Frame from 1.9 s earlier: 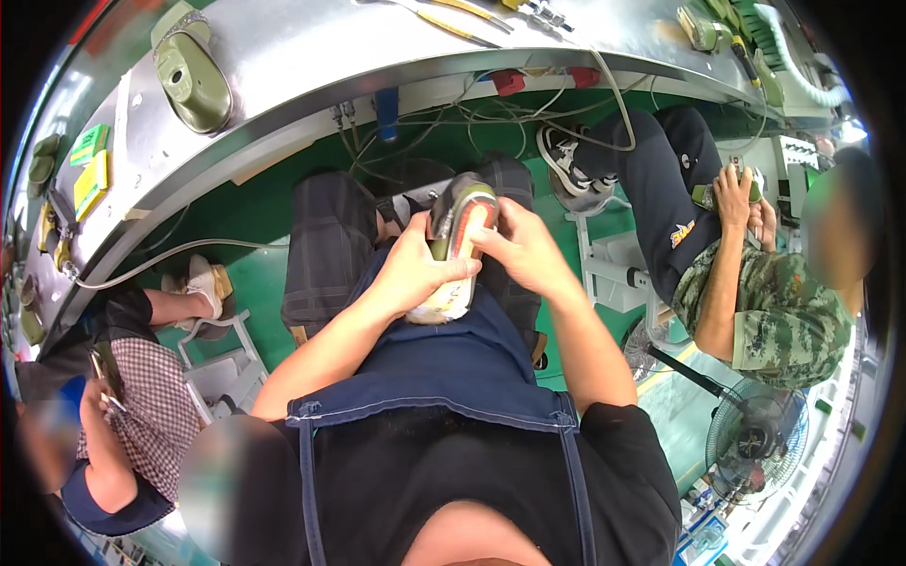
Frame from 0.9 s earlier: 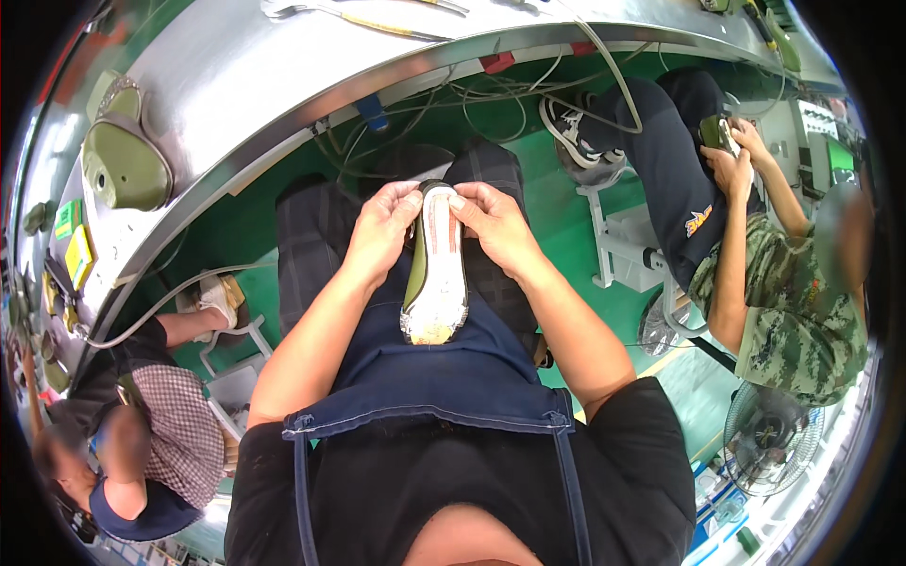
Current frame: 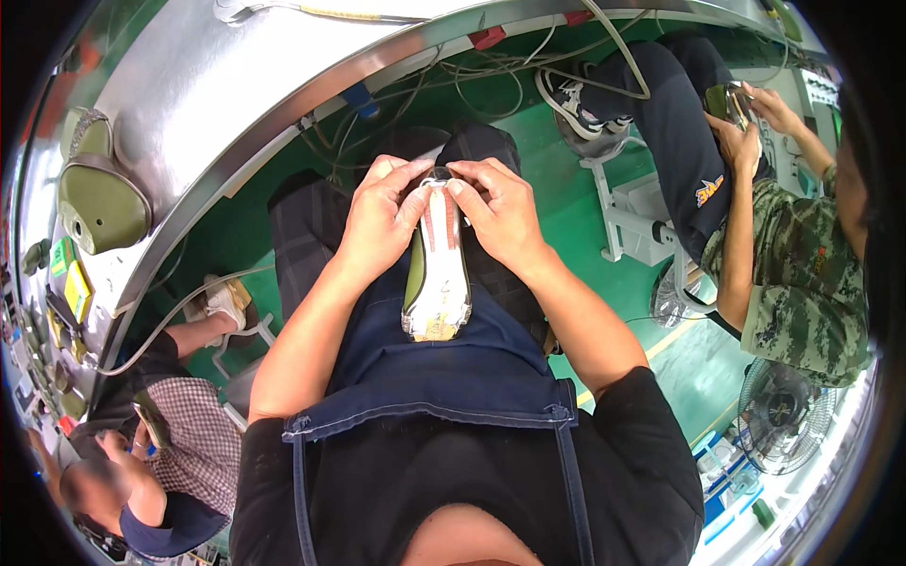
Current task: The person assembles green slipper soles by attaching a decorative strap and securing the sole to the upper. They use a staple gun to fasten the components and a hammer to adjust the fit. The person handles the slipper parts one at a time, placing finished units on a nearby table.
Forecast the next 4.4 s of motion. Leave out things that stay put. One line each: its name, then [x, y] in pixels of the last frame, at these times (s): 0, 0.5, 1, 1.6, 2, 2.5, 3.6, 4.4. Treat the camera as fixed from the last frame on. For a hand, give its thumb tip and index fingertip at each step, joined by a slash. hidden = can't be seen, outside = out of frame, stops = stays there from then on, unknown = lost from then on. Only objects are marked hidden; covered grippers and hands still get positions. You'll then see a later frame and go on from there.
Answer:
left hand: [424, 192]/[427, 165] [414, 184]/[425, 160] [413, 178]/[424, 158] [415, 187]/[424, 167] [423, 181]/[421, 176] [431, 177]/[426, 180] [460, 271]/[441, 230] [456, 259]/[430, 231]
right hand: [453, 184]/[454, 168] [451, 179]/[451, 160] [451, 176]/[449, 159] [450, 190]/[441, 166] [451, 189]/[441, 170] [450, 178]/[447, 174] [427, 246]/[428, 241] [450, 245]/[482, 252]

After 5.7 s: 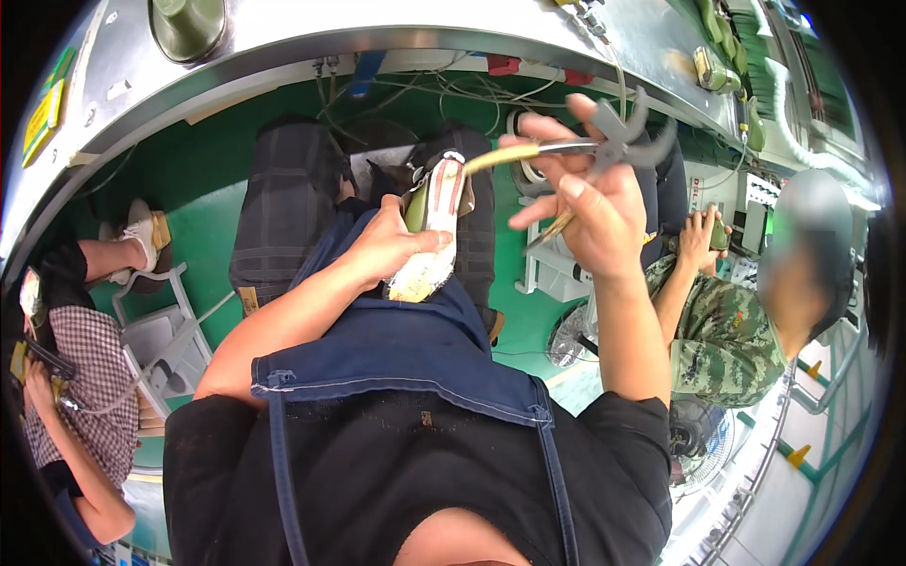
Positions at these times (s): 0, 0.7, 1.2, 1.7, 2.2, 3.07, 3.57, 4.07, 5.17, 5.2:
yellow-handled lasting pliers with hammer head: [592, 153] [500, 210] [496, 210] [490, 209] [475, 208] [469, 222] [449, 194] [458, 206] stops
left hand: [447, 235]/[414, 213] [447, 236]/[412, 212] [447, 234]/[411, 210] [443, 234]/[410, 206] [446, 230]/[410, 211] [447, 203]/[413, 213] [444, 211]/[418, 218] [438, 244]/[400, 211] [435, 240]/[405, 182] [435, 240]/[405, 182]
right hand: [568, 171]/[566, 93] [531, 237]/[531, 223] [518, 229]/[519, 217] [509, 232]/[520, 218] [510, 225]/[508, 213] [502, 249]/[505, 235] [470, 226]/[459, 168] [461, 237]/[462, 180] [479, 238]/[481, 225] [480, 237]/[481, 226]

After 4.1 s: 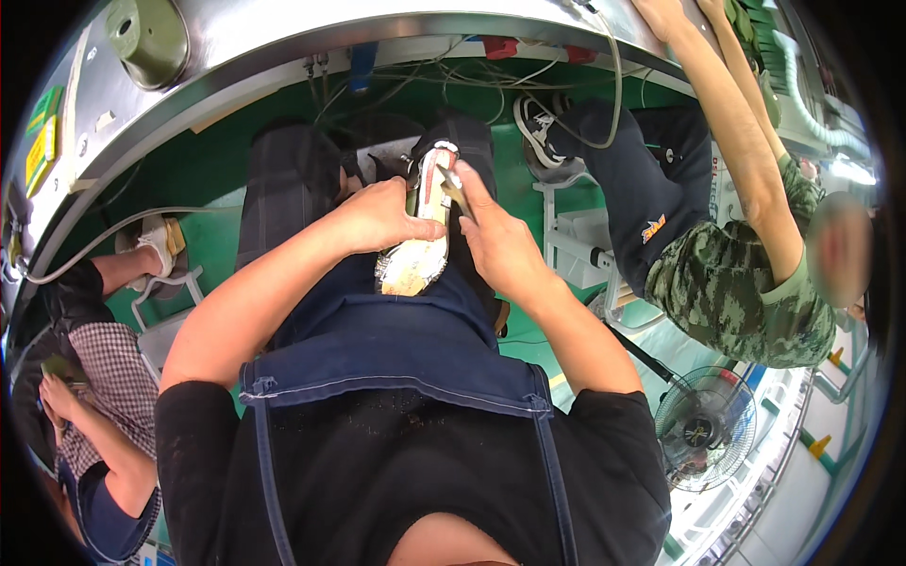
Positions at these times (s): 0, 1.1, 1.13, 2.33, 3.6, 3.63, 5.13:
yellow pneumatic staple gun: outside outside outside outside hidden hidden [503, 193]
left hand: [440, 235]/[402, 203] [436, 231]/[403, 173] [436, 231]/[403, 173] [426, 202]/[421, 179] [432, 191]/[418, 168] [434, 190]/[420, 168] [448, 210]/[423, 166]
right hand: [464, 226]/[459, 166] [481, 226]/[483, 212] [482, 225]/[483, 213] [509, 219]/[492, 205] outside outside [528, 237]/[524, 213]

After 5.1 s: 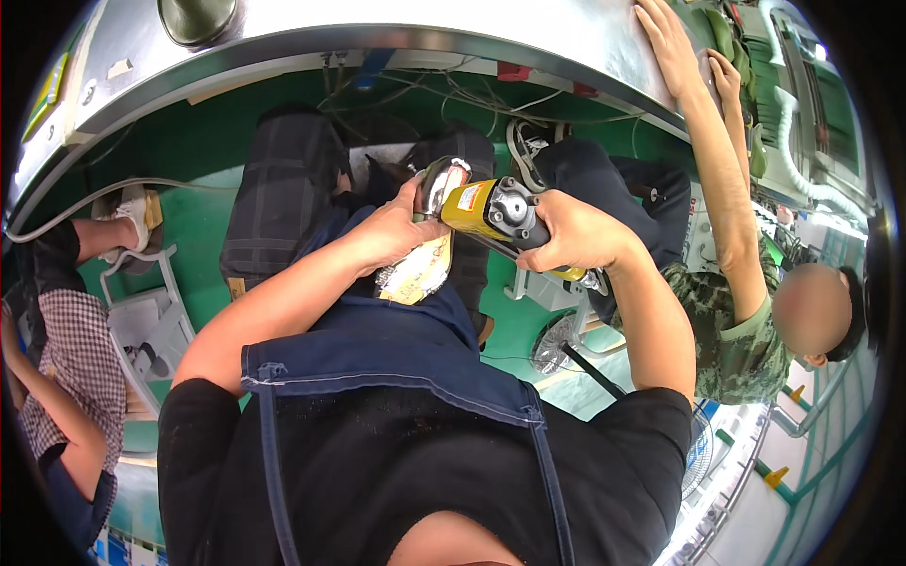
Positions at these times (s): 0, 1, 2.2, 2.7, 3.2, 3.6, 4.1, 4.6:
green slipper on a shoe last: [425, 233] [427, 231] [444, 230] [442, 232] [439, 222] [411, 238] stops
yellow pneumatic staple gun: [503, 219] [644, 49] stops
left hand: [447, 228]/[426, 180] [454, 237]/[437, 211] [450, 216]/[461, 127] [440, 222]/[455, 135] [447, 256]/[435, 149] [432, 265]/[427, 190] [426, 243]/[398, 148] [433, 235]/[440, 157]
right hand: [525, 265]/[521, 240] outside [444, 296]/[479, 312] [456, 296]/[473, 313] [453, 280]/[486, 277] [434, 226]/[455, 186] [446, 205]/[450, 182] [451, 206]/[453, 181]

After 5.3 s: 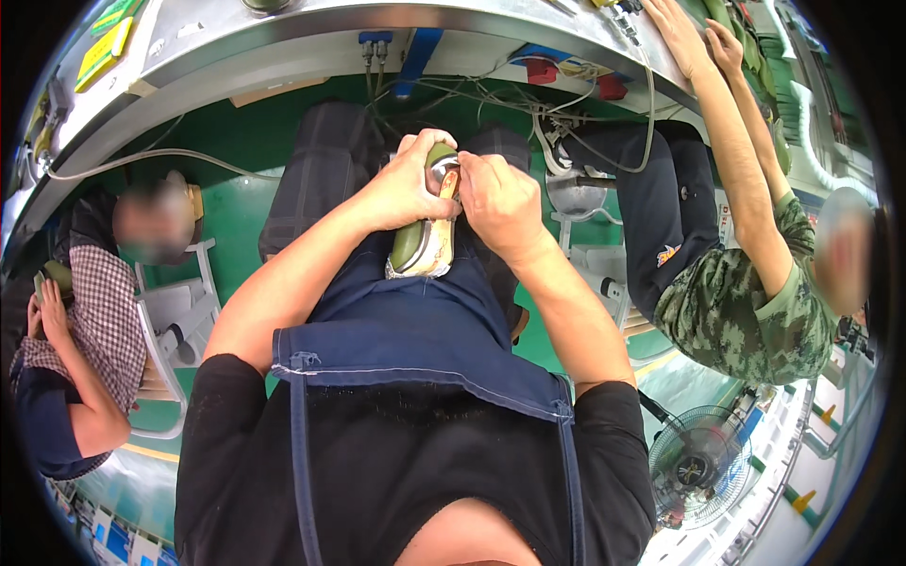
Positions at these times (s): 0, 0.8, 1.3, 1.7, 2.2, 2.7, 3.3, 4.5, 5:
green slipper on a shoe last: [426, 212] [427, 210] [427, 213] [423, 211] [413, 209] [409, 221] [410, 237] [422, 221] [429, 223]
yellow-handled lasting pliers with hammer head: [558, 6] [558, 6] [558, 6] [558, 6] outside [468, 206] [445, 236] [469, 209] [466, 208]
left hand: [451, 210]/[452, 142] [457, 212]/[455, 142] [454, 212]/[457, 143] [444, 208]/[444, 145] [424, 159]/[428, 144] [422, 132]/[431, 161] [427, 141]/[435, 169] [442, 132]/[447, 160] [447, 141]/[450, 173]
right hand: [462, 177]/[465, 157] [462, 183]/[453, 160] [467, 186]/[461, 166] [529, 11]/outside [499, 2]/outside [453, 230]/[450, 214] [423, 243]/[420, 245] [452, 222]/[446, 225] [449, 219]/[459, 227]

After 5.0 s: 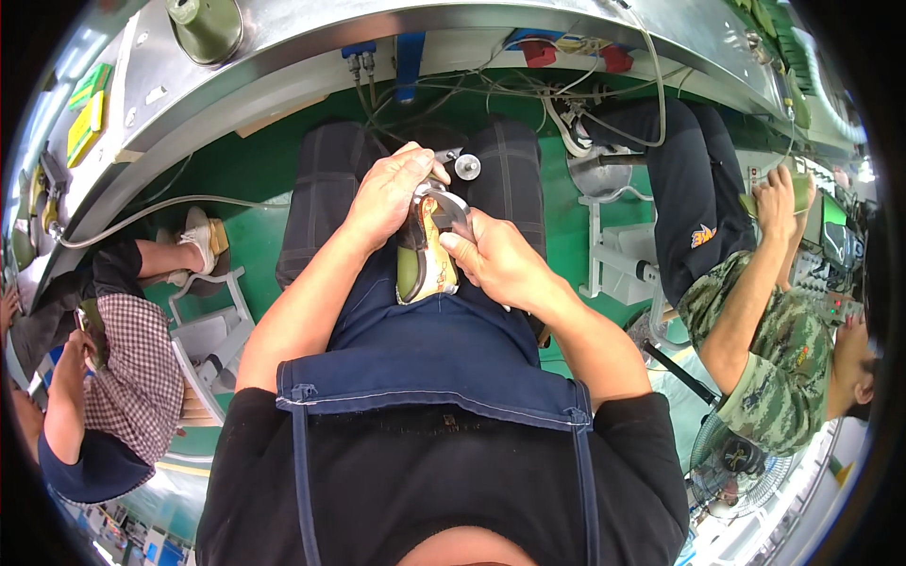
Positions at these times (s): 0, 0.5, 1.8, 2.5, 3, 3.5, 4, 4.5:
green slipper on a shoe last: [425, 241] [432, 247] [427, 261] [418, 253] [426, 272] [418, 306] [425, 295] [420, 289]
yellow-handled lasting pliers with hammer head: [459, 221] [477, 239] [465, 246] [463, 256] [476, 227] [479, 311] [473, 297] [465, 281]
left hand: [429, 153]/[441, 183] [436, 158]/[448, 188] [432, 176]/[445, 203] [435, 203]/[437, 206] [440, 284]/[448, 257] [440, 350]/[439, 281] [443, 307]/[447, 231] [435, 268]/[442, 227]
right hand: [444, 234]/[459, 239] [464, 252]/[465, 255] [447, 254]/[461, 253] [445, 272]/[461, 282] [451, 246]/[456, 242] [444, 327]/[451, 291] [441, 288]/[454, 256] [434, 274]/[450, 239]

